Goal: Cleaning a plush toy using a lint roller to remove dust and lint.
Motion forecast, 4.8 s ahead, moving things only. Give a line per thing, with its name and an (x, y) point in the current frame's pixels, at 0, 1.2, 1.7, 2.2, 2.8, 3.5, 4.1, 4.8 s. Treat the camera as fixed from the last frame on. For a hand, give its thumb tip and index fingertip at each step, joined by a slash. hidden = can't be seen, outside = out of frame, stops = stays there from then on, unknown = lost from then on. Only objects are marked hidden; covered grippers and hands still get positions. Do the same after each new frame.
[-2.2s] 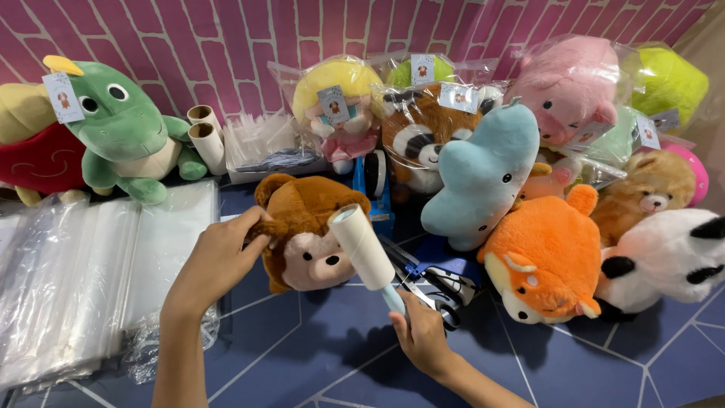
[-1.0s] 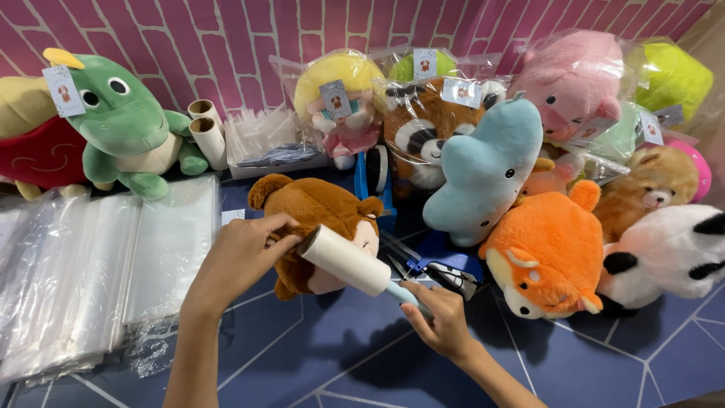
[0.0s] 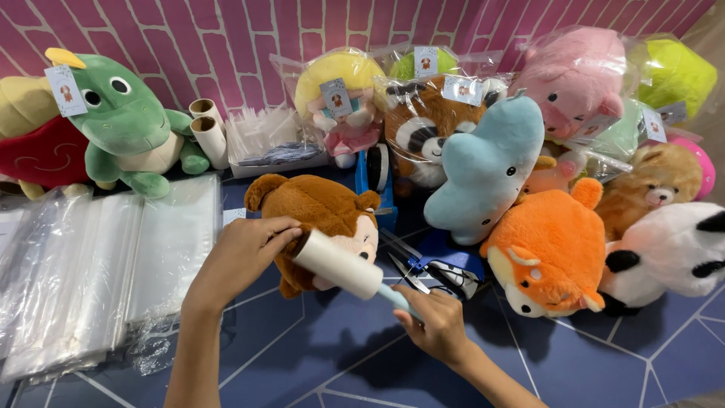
lint roller with light blue handle: (349, 270) (371, 245) (370, 244) (377, 238) (360, 253) (333, 288) (368, 244) (365, 246)
left hand: (295, 232)/(305, 234) (288, 222)/(291, 225) (289, 224)/(291, 221) (290, 224)/(292, 226) (290, 225)/(291, 226) (287, 225)/(290, 224) (285, 224)/(287, 229) (282, 223)/(285, 231)
right hand: (396, 312)/(396, 289) (405, 299)/(406, 279) (403, 300)/(406, 278) (409, 292)/(409, 274) (400, 305)/(400, 282) (384, 324)/(382, 298) (408, 297)/(404, 276) (403, 299)/(403, 276)

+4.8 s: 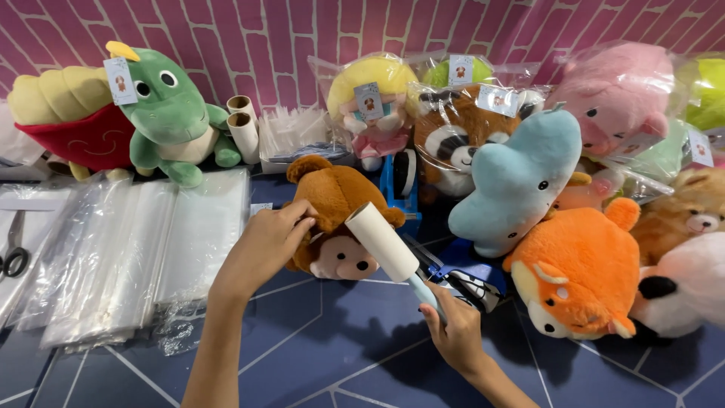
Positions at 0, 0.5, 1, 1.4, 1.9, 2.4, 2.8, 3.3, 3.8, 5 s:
lint roller with light blue handle: (389, 249) (393, 246) (390, 248) (398, 241) (406, 236) (402, 238) (409, 232) (407, 233) (411, 232) (371, 265)
right hand: (424, 305)/(424, 283) (426, 303)/(425, 282) (423, 306)/(423, 281) (430, 300)/(429, 282) (436, 298)/(433, 276) (434, 297)/(431, 278) (438, 293)/(436, 274) (435, 295)/(434, 277) (437, 293)/(432, 278) (414, 316)/(414, 291)

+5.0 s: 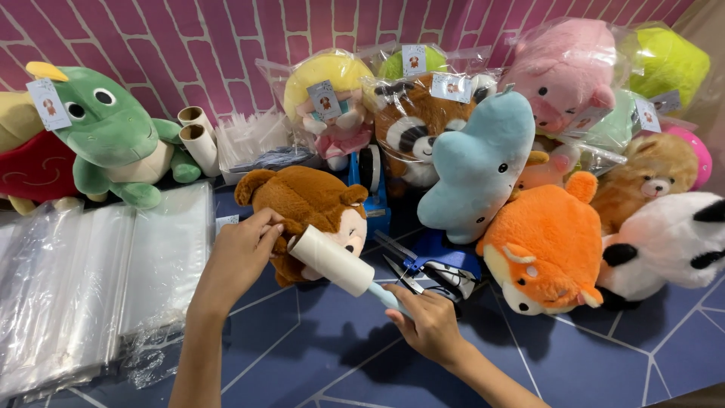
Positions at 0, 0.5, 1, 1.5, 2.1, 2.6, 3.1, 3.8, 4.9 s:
lint roller with light blue handle: (341, 266) (343, 264) (347, 259) (351, 259) (375, 232) (383, 226) (372, 236) (372, 237) (380, 229)
left hand: (279, 227)/(282, 233) (279, 228)/(282, 233) (279, 228)/(284, 234) (279, 229)/(283, 235) (275, 221)/(279, 231) (267, 214)/(271, 223) (265, 218)/(273, 227) (267, 217)/(273, 226) (273, 217)/(278, 223)
right hand: (388, 312)/(387, 287) (389, 311)/(388, 287) (393, 305)/(392, 285) (394, 303)/(395, 286) (409, 287)/(409, 274) (414, 283)/(409, 275) (408, 293)/(403, 277) (409, 294)/(403, 280) (413, 285)/(403, 282)

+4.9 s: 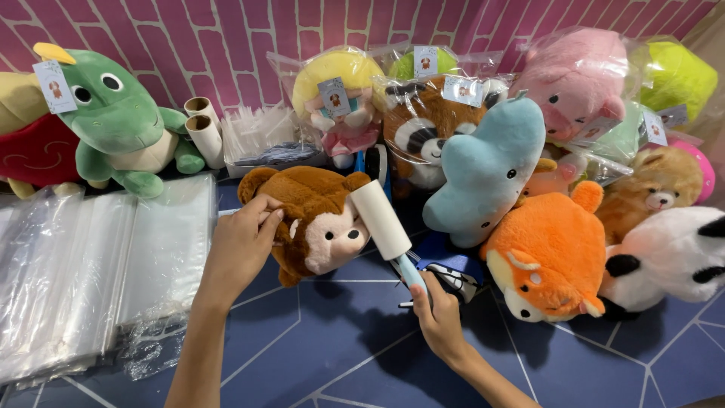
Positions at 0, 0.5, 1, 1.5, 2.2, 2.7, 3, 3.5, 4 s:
lint roller with light blue handle: (385, 229) (376, 238) (361, 252) (345, 267) (366, 255) (365, 253) (374, 246) (361, 256) (376, 244)
left hand: (279, 213)/(284, 218) (286, 210)/(287, 219) (285, 211)/(287, 219) (285, 213)/(288, 220) (280, 203)/(286, 211) (271, 202)/(275, 208) (273, 204)/(277, 211) (271, 206)/(277, 212) (258, 214)/(267, 201)
right hand: (416, 287)/(405, 284) (410, 297)/(405, 282) (399, 303)/(403, 281) (391, 308)/(394, 289) (405, 307)/(407, 285) (402, 310)/(404, 285) (408, 304)/(406, 286) (401, 311)/(403, 287) (406, 304)/(406, 282)

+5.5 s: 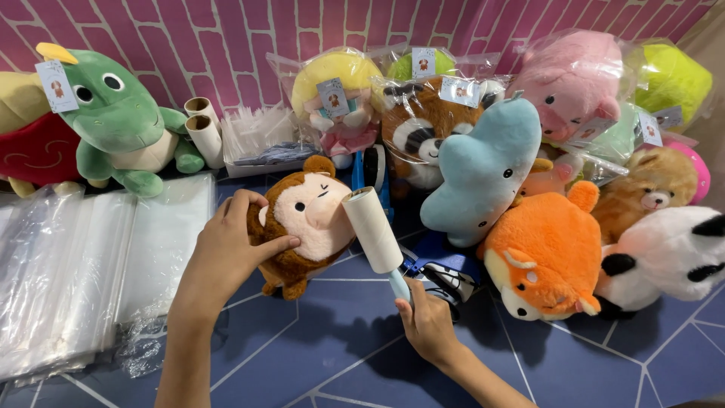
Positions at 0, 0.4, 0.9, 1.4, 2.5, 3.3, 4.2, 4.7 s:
lint roller with light blue handle: (376, 239) (382, 233) (382, 234) (381, 235) (372, 237) (361, 251) (341, 273) (340, 274)
left hand: (298, 241)/(264, 213) (307, 244)/(274, 215) (309, 244)/(275, 213) (305, 245)/(274, 216) (282, 228)/(254, 203) (286, 227)/(258, 202) (292, 227)/(263, 200) (293, 225)/(264, 198)
right hand: (399, 302)/(401, 282) (405, 297)/(405, 282) (406, 298)/(404, 283) (406, 298)/(406, 283) (399, 297)/(401, 281) (395, 306)/(396, 289) (386, 319)/(387, 299) (383, 321)/(385, 303)

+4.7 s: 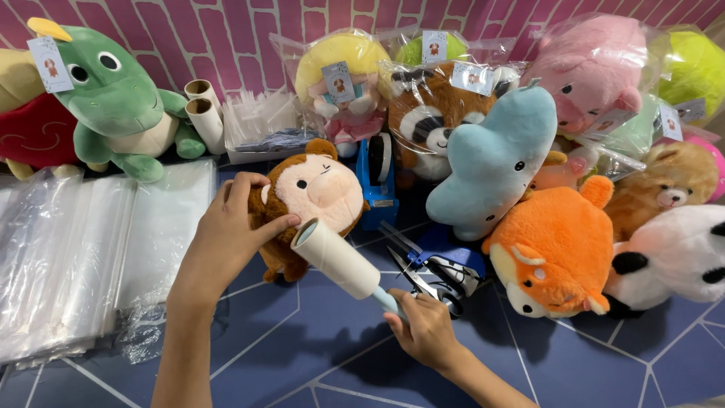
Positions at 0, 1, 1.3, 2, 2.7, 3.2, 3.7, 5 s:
lint roller with light blue handle: (344, 266) (352, 260) (353, 256) (378, 232) (364, 243) (356, 254) (375, 232) (394, 216)
left hand: (298, 216)/(267, 187) (298, 218)/(268, 189) (297, 217)/(268, 189) (291, 217)/(265, 191) (299, 230)/(287, 194) (292, 231)/(280, 195) (277, 226)/(265, 194) (275, 230)/(266, 198)
right hand: (387, 315)/(390, 297) (393, 312)/(394, 293) (392, 311)/(394, 291) (406, 292)/(407, 277) (402, 300)/(405, 279) (397, 306)/(400, 281) (407, 292)/(407, 278) (417, 280)/(415, 272)

